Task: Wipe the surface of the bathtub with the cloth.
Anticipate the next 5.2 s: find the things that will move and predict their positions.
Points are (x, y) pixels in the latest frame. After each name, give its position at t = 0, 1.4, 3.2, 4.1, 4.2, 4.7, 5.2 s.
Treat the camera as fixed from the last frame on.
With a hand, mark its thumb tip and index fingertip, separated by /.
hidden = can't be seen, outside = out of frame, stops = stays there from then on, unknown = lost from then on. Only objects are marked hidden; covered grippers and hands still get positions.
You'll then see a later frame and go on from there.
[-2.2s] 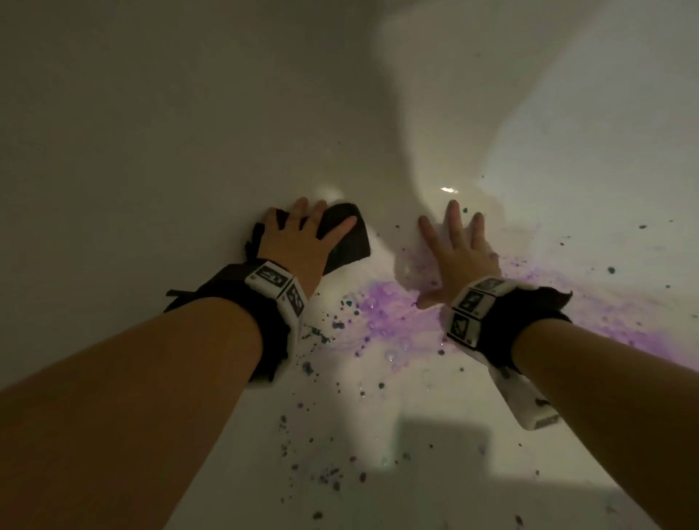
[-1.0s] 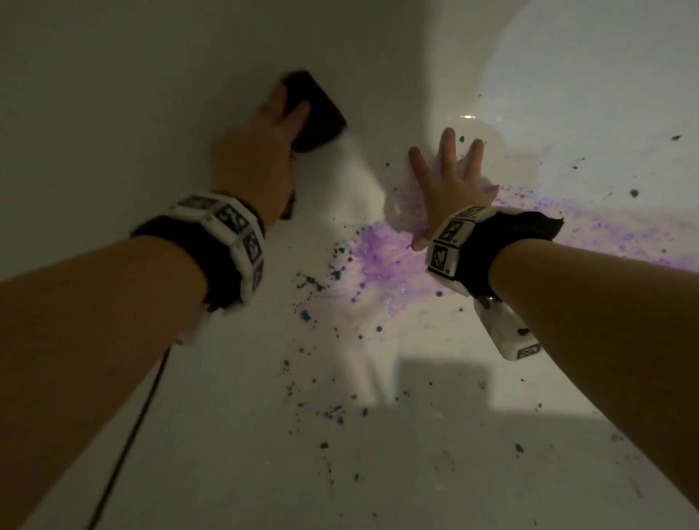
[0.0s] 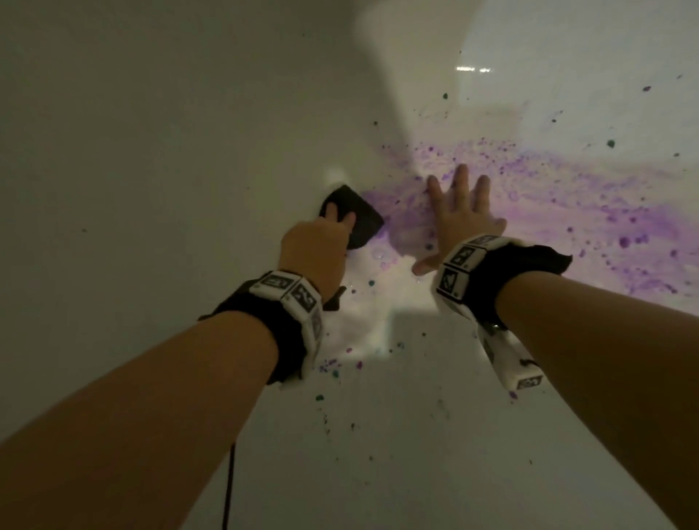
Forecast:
dark cleaning cloth: (349, 222) (256, 255) (338, 397) (392, 397) (407, 427) outside (322, 429)
left hand: (336, 238)/(348, 197) (256, 280)/(257, 261) (345, 379)/(322, 366) (315, 464)/(381, 404) (274, 440)/(327, 415) (188, 367)/(243, 324) (202, 337)/(248, 278)
right hand: (413, 272)/(429, 179) (424, 327)/(434, 235) (421, 318)/(426, 249) (375, 395)/(363, 340) (385, 431)/(354, 379) outside (299, 407)/(325, 395)

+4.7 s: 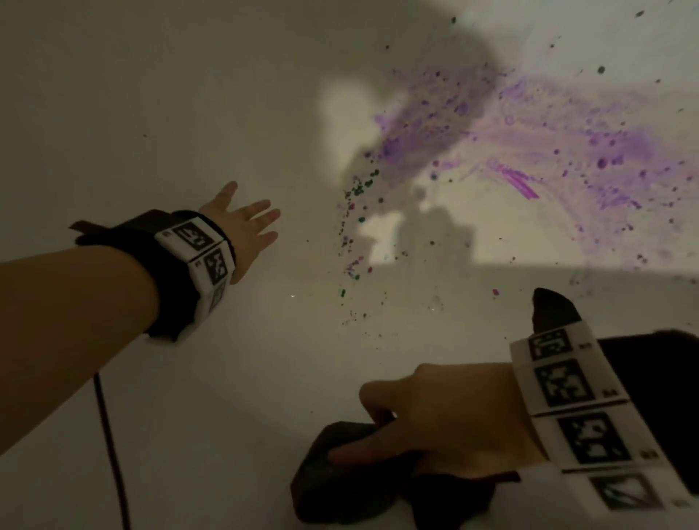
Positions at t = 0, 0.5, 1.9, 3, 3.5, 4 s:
dark cleaning cloth: (377, 479) (341, 314) (318, 167) outside (419, 7) outside
left hand: (235, 258)/(274, 230) (240, 241)/(273, 194) (244, 211)/(252, 136) outside (398, 23)/(410, 1) outside
right hand: (388, 458)/(311, 445) (323, 294)/(341, 292) (330, 176)/(331, 133) (469, 162)/(507, 72) stops

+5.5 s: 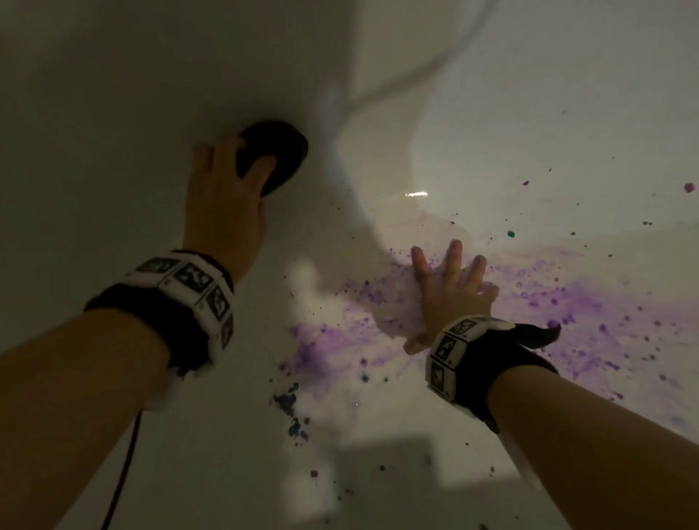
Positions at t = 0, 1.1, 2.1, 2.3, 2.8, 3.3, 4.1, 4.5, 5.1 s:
dark cleaning cloth: (271, 156) (356, 210) (280, 274) (215, 290) (316, 388) (248, 400) (354, 445) (356, 487) outside
left hand: (244, 204)/(260, 171) (352, 215)/(368, 210) (273, 309)/(287, 278) (205, 313)/(227, 283) (304, 426)/(325, 386) (289, 427)/(276, 411) (382, 477)/(362, 437) unknown
right hand: (402, 347)/(418, 248) (403, 346)/(419, 246) (413, 370)/(421, 263) (426, 419)/(431, 307) (426, 402)/(428, 307) (446, 434)/(441, 328) (460, 428)/(440, 330) (471, 458)/(445, 357) (480, 436)/(455, 352)

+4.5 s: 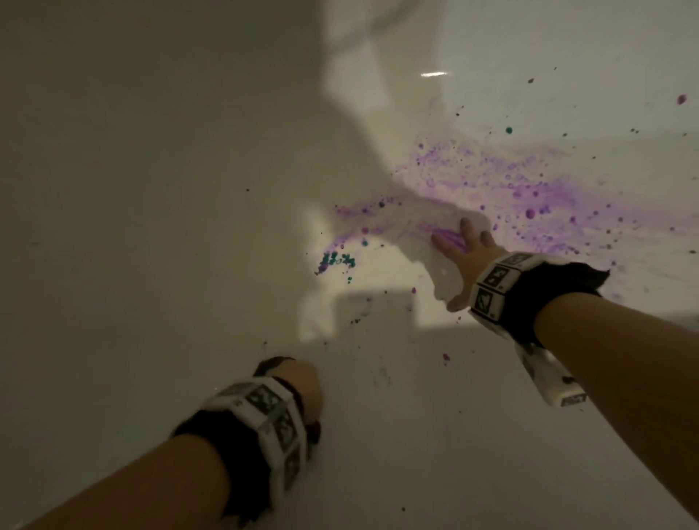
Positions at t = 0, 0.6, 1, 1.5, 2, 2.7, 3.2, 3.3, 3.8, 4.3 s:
dark cleaning cloth: (351, 310) (350, 353) (279, 327) (365, 331) (384, 373) (389, 317) (363, 328) (323, 370) (365, 269) (369, 239)
right hand: (444, 306)/(434, 234) (453, 289)/(443, 229) (449, 309)/(439, 246) (347, 310)/(350, 275) (371, 380)/(321, 321) (419, 345)/(396, 309) (340, 341)/(339, 325) (312, 382)/(290, 371) (356, 266)/(345, 262) (381, 223)/(371, 193)

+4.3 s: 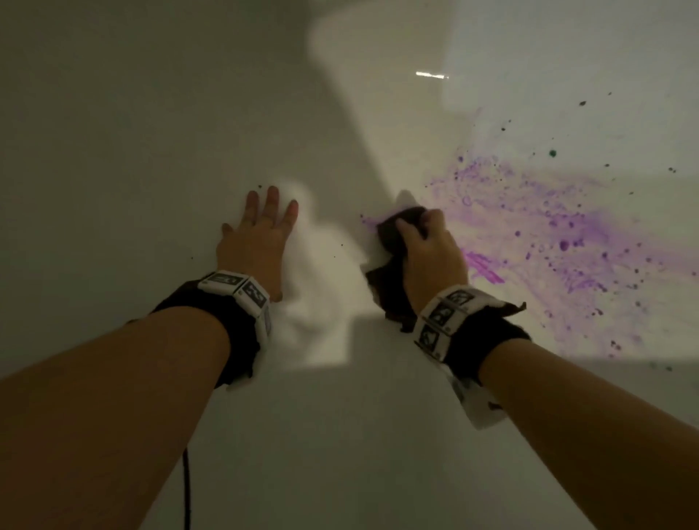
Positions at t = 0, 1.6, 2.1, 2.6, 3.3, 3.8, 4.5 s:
dark cleaning cloth: (395, 257) (324, 281) (441, 243) (466, 443) (440, 272) (423, 237) (503, 148)
left hand: (276, 293)/(291, 201) (273, 287)/(289, 199) (278, 295)/(289, 201) (318, 321)/(311, 230) (316, 317)/(311, 229) (354, 263)/(353, 159) (355, 261)/(353, 156)
right hand: (413, 241)/(403, 206) (322, 266)/(304, 242) (440, 224)/(413, 202) (448, 441)/(416, 419) (444, 257)/(436, 229) (416, 231)/(414, 195) (495, 152)/(509, 114)

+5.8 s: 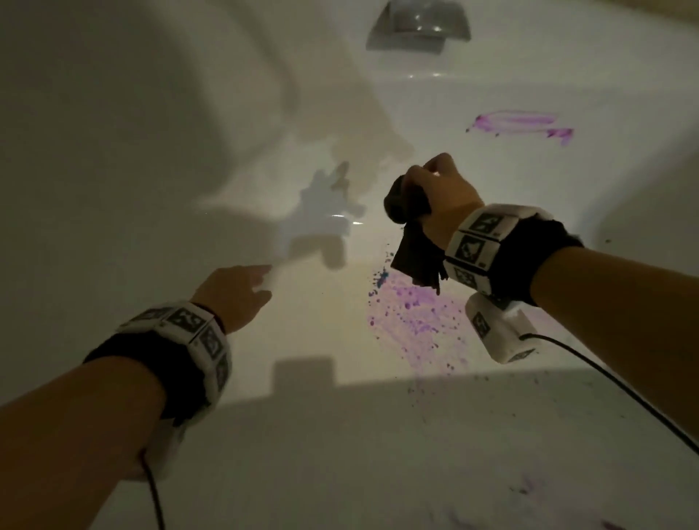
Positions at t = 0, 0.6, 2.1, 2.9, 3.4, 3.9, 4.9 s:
dark cleaning cloth: (413, 229) (497, 328) (615, 65) (606, 67) (678, 60) outside (581, 63)
left hand: (271, 288)/(269, 262) (484, 291)/(468, 295) (527, 47)/outside (583, 45)/(595, 11) (587, 43)/(606, 24) (586, 44)/(609, 23) (575, 45)/(602, 16)
right hand: (416, 211)/(406, 187) (484, 324)/(463, 279) (630, 65)/(623, 14) (614, 79)/(620, 8) (678, 75)/outside outside (586, 72)/(580, 61)

